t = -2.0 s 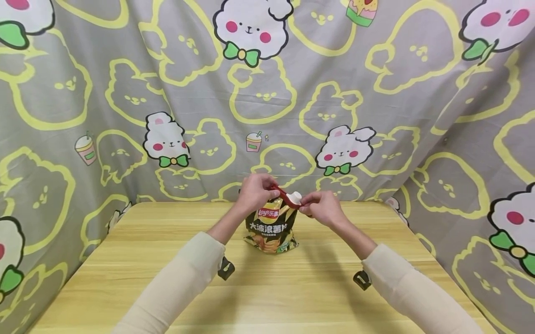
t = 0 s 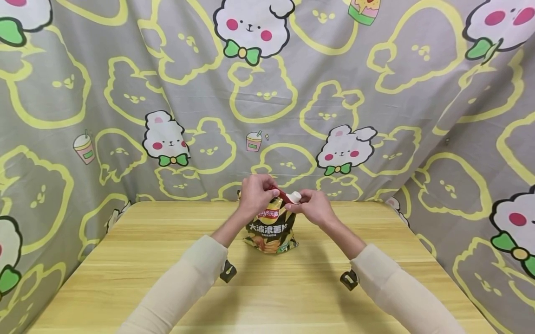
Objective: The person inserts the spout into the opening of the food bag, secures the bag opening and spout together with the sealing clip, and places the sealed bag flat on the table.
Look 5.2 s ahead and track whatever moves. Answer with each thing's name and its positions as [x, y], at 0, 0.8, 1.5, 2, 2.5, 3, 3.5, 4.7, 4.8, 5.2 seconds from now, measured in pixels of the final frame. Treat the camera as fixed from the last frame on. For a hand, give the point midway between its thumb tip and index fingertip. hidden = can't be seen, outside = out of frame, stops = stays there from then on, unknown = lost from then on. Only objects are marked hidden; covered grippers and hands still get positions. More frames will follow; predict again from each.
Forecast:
left hand: [279, 190] [279, 190] [264, 187] [250, 186] [234, 196] [240, 211] [245, 226] [252, 231] stops
right hand: [290, 207] [291, 206] [297, 207] [305, 215] [303, 222] [298, 224] [293, 226] stops

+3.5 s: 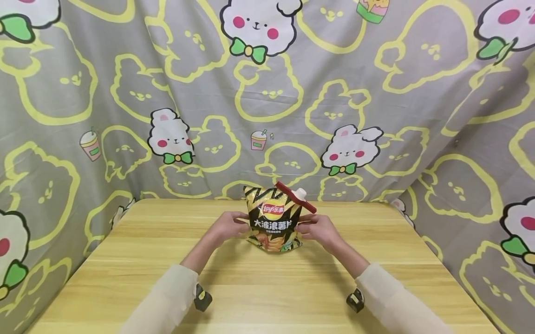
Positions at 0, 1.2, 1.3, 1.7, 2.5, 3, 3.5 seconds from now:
black and yellow chip bag: [273, 219] [273, 219] [273, 218] [275, 218] [278, 235] stops
red sealing clip: [295, 198] [294, 196] [295, 195] [297, 192] [296, 211] [296, 213] [297, 215]
white plastic spout: [300, 193] [299, 192] [300, 190] [301, 186] [299, 207] [299, 210] [299, 213]
left hand: [249, 225] [256, 230] [256, 230] [257, 227] [260, 239] stops
right hand: [297, 226] [293, 231] [293, 230] [295, 230] [299, 238] [300, 239] [303, 242]

